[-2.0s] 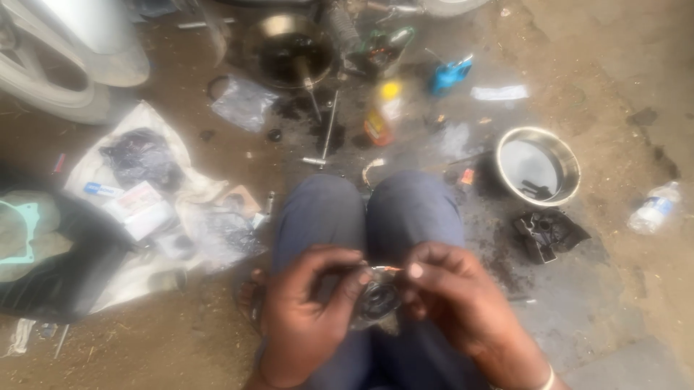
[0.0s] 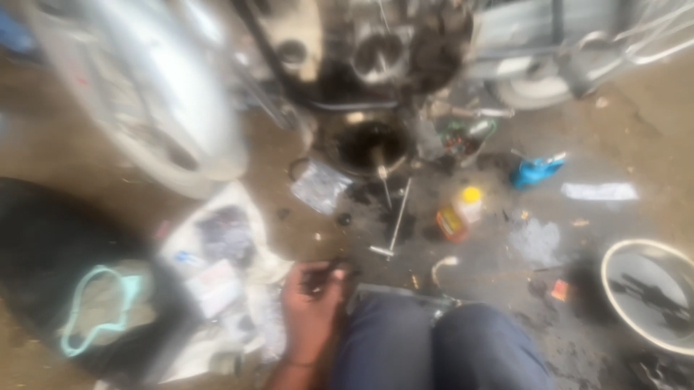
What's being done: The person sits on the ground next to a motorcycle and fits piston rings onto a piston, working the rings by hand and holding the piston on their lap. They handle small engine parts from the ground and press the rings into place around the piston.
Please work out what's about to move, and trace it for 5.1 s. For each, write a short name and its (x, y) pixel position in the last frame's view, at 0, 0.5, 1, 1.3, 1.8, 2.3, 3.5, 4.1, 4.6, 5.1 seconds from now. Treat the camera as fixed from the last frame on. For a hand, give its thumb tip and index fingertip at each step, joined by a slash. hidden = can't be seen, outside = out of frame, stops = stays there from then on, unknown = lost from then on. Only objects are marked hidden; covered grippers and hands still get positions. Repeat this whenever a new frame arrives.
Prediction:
small black ring-shaped part with copper wire: (327, 278) (444, 379) outside outside outside outside outside outside outside outside
left hand: (342, 277)/(331, 269) (439, 383)/(422, 360) outside outside outside outside outside outside outside outside

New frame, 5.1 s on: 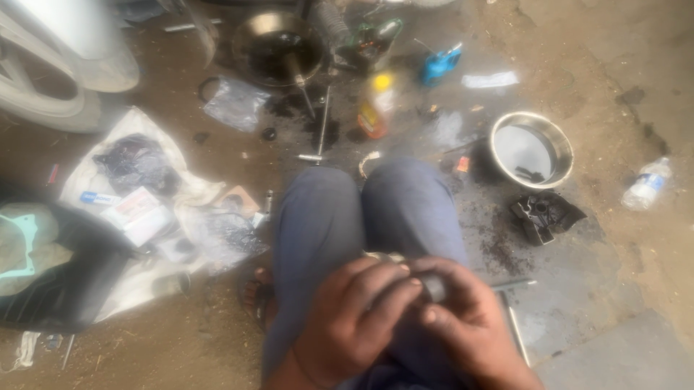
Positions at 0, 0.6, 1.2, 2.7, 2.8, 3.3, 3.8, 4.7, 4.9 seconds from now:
small black ring-shaped part with copper wire: (425, 288) (413, 302) (404, 293) (409, 299) (408, 299) (411, 306) (407, 300) (410, 305) (408, 288)
left hand: (407, 293)/(408, 276) (404, 324)/(399, 302) (384, 290)/(385, 272) (389, 294)/(385, 277) (390, 297)/(386, 280) (390, 314)/(394, 294) (381, 307)/(378, 289) (390, 322)/(383, 315) (396, 326)/(393, 315)
right hand: (426, 311)/(414, 267) (416, 320)/(395, 286) (425, 280)/(388, 283) (418, 279)/(388, 282) (419, 279)/(389, 283) (423, 292)/(394, 291) (411, 315)/(394, 283) (412, 331)/(405, 291) (413, 323)/(420, 303)

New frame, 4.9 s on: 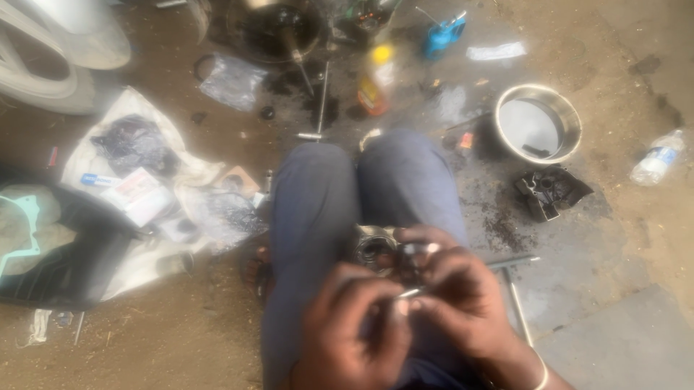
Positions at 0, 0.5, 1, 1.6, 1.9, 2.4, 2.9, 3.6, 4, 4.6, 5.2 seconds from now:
small black ring-shaped part with copper wire: (413, 266) (411, 277) (414, 297) (397, 314) (399, 307) (401, 302) (395, 294) (395, 294) (392, 293) (391, 293) (397, 292)
left hand: (401, 304)/(397, 294) (414, 311)/(407, 291) (407, 340)/(402, 322) (384, 317)/(389, 294) (380, 306)/(385, 290) (383, 305)/(385, 281) (377, 302)/(379, 294) (367, 295)/(375, 291) (365, 294)/(377, 287) (363, 297)/(376, 287) (365, 301)/(376, 295)
right hand: (418, 302)/(426, 282) (422, 310)/(429, 291) (427, 332)/(431, 308) (400, 336)/(433, 316) (419, 333)/(426, 291) (413, 328)/(407, 273) (401, 316)/(395, 270) (393, 335)/(393, 251) (394, 330)/(391, 256) (395, 331)/(390, 258) (402, 330)/(396, 257)

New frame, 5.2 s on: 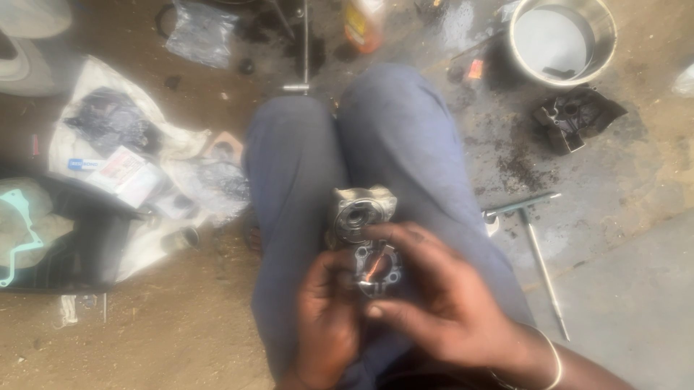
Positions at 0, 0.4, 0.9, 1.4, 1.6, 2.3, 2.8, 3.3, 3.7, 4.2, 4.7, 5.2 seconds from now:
small black ring-shaped part with copper wire: (376, 266) (379, 275) (381, 289) (382, 296) (380, 295) (381, 317) (381, 317) (373, 318) (371, 322) (369, 347) (382, 355) (378, 325)
left hand: (346, 274)/(360, 266) (346, 274)/(357, 270) (366, 291)/(366, 272) (364, 286)/(358, 284) (361, 284)/(358, 286) (358, 297)/(361, 300) (351, 306)/(357, 306) (348, 303)/(354, 293) (343, 323)/(347, 306) (352, 364)/(345, 355) (368, 354)/(360, 341) (367, 356)/(359, 331)
right hand: (376, 314)/(367, 231) (380, 321)/(373, 234) (387, 333)/(381, 248) (393, 337)/(382, 255) (392, 337)/(380, 255) (395, 358)/(377, 281) (385, 351)/(368, 279) (386, 360)/(367, 287) (385, 363)/(363, 293) (393, 377)/(350, 317) (397, 365)/(365, 332) (390, 362)/(361, 285)

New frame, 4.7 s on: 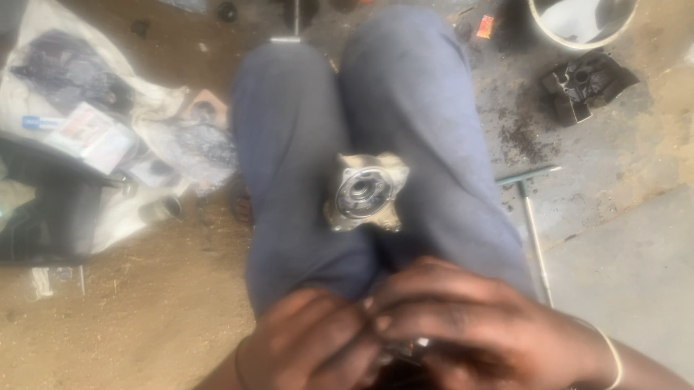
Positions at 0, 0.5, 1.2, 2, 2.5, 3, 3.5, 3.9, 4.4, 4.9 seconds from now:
small black ring-shaped part with copper wire: (401, 353) (395, 318) (399, 319) (392, 303) (404, 305) (404, 314) (481, 276) (468, 231) (464, 224) (458, 208)
silver metal housing with round bore: (365, 193) (365, 193) (365, 193) (365, 193) (365, 193) (365, 193) (365, 193) (370, 195) (357, 188) (327, 187)
left hand: (382, 349)/(372, 334) (380, 351)/(369, 321) (399, 360)/(388, 323) (392, 338)/(385, 321) (379, 321)/(379, 293) (382, 333)/(385, 308) (387, 302)/(367, 264) (377, 234)/(340, 145) (376, 221)/(329, 144) (374, 202)/(278, 174)
right hand: (423, 368)/(386, 332) (413, 364)/(377, 273) (417, 351)/(372, 285) (415, 331)/(381, 269) (405, 346)/(396, 275) (414, 356)/(397, 284) (482, 319)/(485, 232) (458, 267)/(477, 186) (452, 252)/(469, 186) (465, 218)/(456, 186)

